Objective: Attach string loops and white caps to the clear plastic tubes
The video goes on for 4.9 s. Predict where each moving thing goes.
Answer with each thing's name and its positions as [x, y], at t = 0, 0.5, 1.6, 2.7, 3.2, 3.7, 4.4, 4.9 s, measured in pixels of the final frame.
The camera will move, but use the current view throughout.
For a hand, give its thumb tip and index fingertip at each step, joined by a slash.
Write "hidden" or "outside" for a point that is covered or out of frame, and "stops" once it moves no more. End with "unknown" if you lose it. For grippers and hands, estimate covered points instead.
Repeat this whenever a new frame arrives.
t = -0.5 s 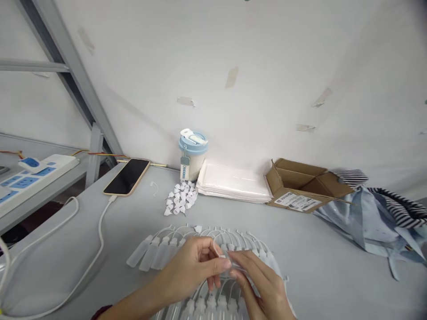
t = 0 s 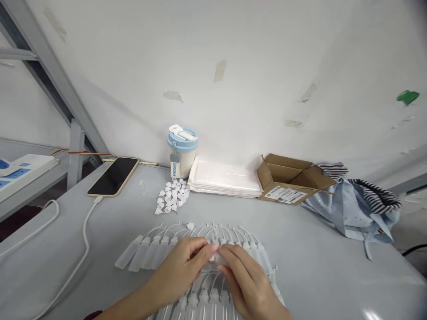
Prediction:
clear plastic tube with string loop: [220, 258] [230, 260] [227, 262] [223, 277] [221, 277] [223, 273] [225, 280] [227, 259]
left hand: [219, 246]/[203, 268] [220, 258]/[221, 260] [219, 247]/[205, 277] [216, 276]/[215, 286] [216, 278]/[209, 289] [218, 271]/[211, 290] [218, 272]/[210, 297] [214, 250]/[203, 279]
right hand: [226, 267]/[215, 251] [227, 264]/[218, 255] [223, 265]/[219, 248] [220, 260]/[217, 261] [218, 258]/[216, 267] [223, 253]/[216, 263] [220, 256]/[214, 262] [228, 264]/[221, 255]

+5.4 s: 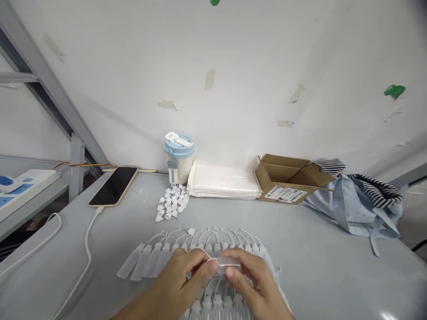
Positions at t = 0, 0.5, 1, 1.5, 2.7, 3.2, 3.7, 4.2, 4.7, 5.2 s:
clear plastic tube with string loop: [227, 265] [224, 271] [225, 270] [224, 265] [256, 222] [255, 227] stops
clear plastic tube with string loop: [266, 257] [266, 257] [266, 257] [266, 257] [266, 257] [266, 257] [271, 262] [274, 253] [235, 264] [229, 260]
small white cap: [191, 231] [191, 231] [191, 231] [191, 231] [191, 230] [190, 228] [190, 227] [191, 227] [218, 262] [213, 258]
left hand: [216, 260]/[204, 288] [219, 277]/[209, 290] [213, 268]/[208, 285] [208, 252]/[201, 285] [190, 229]/[195, 225] [190, 229]/[191, 230] [190, 229]/[191, 228] [194, 229]/[192, 227] [221, 267]/[223, 263] [220, 259]/[216, 268]
right hand: [226, 265]/[218, 262] [226, 262]/[221, 283] [222, 270]/[213, 269] [226, 271]/[216, 259] [258, 221]/[255, 218] [269, 245]/[274, 256] [271, 259]/[280, 269] [269, 248]/[279, 257] [237, 268]/[233, 260] [230, 269]/[220, 254]

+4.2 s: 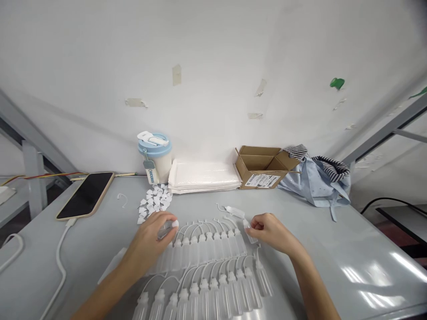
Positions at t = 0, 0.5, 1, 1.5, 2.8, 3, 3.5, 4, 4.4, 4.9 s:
clear plastic tube with string loop: [251, 233] [213, 248] [207, 245] [205, 244] [207, 245] [204, 249] [203, 251] [206, 254] [206, 252] [217, 233]
small white cap: [175, 224] [200, 250] [196, 247] [196, 245] [199, 247] [196, 251] [196, 253] [198, 257] [198, 255] [209, 233]
left hand: [177, 225]/[176, 223] [201, 253]/[204, 250] [201, 246]/[199, 255] [201, 248]/[200, 255] [198, 250]/[199, 259] [197, 247]/[194, 268] [195, 249]/[195, 264] [195, 258]/[199, 264] [196, 259]/[197, 267] [187, 239]/[191, 239]
right hand: [248, 230]/[257, 236] [217, 251]/[214, 245] [211, 253]/[201, 242] [211, 250]/[200, 240] [211, 253]/[202, 241] [209, 255]/[200, 247] [207, 257]/[198, 256] [207, 254]/[204, 267] [207, 256]/[199, 256] [219, 237]/[213, 232]

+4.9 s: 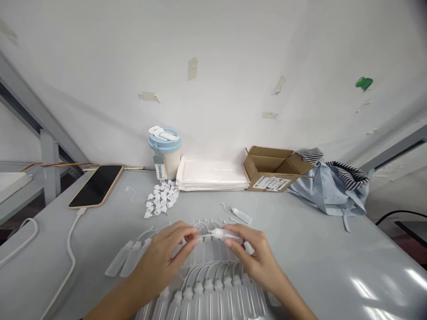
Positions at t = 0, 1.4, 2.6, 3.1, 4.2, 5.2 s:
clear plastic tube with string loop: [228, 236] [256, 214] [268, 215] stops
clear plastic tube with string loop: [274, 298] [274, 298] [268, 283] [199, 233] [205, 242] [198, 250]
small white cap: [217, 234] hidden [266, 208] stops
small white cap: hidden hidden [175, 215] [187, 228] [198, 244] [194, 250]
left hand: [195, 238]/[198, 238] [165, 212]/[170, 213] [177, 217]/[175, 217] [188, 227]/[185, 219] [199, 248]/[200, 247] [198, 238]/[183, 271]
right hand: [227, 239]/[220, 233] [249, 212]/[248, 211] [270, 281]/[277, 290] [211, 236]/[208, 236] [213, 244]/[203, 241] [209, 253]/[198, 244]

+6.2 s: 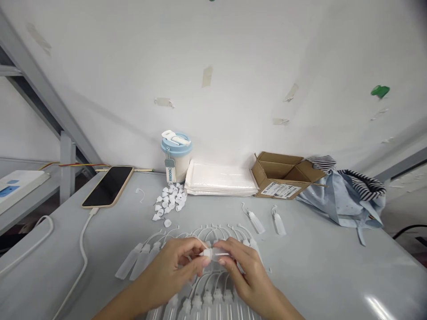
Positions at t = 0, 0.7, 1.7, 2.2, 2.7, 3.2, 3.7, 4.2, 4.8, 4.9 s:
clear plastic tube with string loop: [218, 254] [217, 257] [217, 258] [217, 258] [216, 262] stops
left hand: [210, 256]/[207, 268] [206, 253]/[196, 282] [207, 253]/[199, 278] [208, 254]/[198, 280] [207, 253]/[193, 280] [207, 255]/[192, 280] [206, 255]/[194, 281] [207, 256]/[197, 281] stops
right hand: [223, 257]/[212, 250] [225, 259]/[212, 252] [222, 259]/[211, 255] [222, 259]/[210, 256] [221, 259]/[210, 259] stops

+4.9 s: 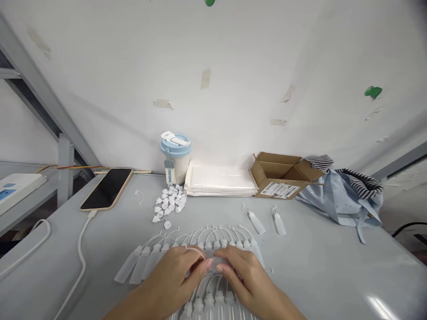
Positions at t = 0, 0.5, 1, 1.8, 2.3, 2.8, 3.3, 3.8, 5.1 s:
clear plastic tube with string loop: [217, 264] [215, 263] [216, 267] [258, 209] [270, 219] [277, 220] [280, 221] [278, 223] [273, 224]
small white cap: hidden hidden hidden [253, 207] [263, 218] [265, 220] [275, 217] [273, 218] [269, 220]
left hand: [208, 258]/[199, 282] [206, 257]/[201, 278] [207, 264]/[207, 274] [178, 223]/[182, 223] [170, 225]/[176, 229] [169, 227]/[174, 232] [168, 227]/[174, 234] [167, 226]/[173, 234] [167, 226]/[172, 229]
right hand: [220, 264]/[210, 263] [217, 267]/[212, 267] [214, 271]/[211, 270] [265, 211]/[259, 211] [268, 213]/[266, 212] [266, 212]/[264, 212] [268, 212]/[265, 214] [266, 212]/[263, 214] [260, 215]/[256, 219]

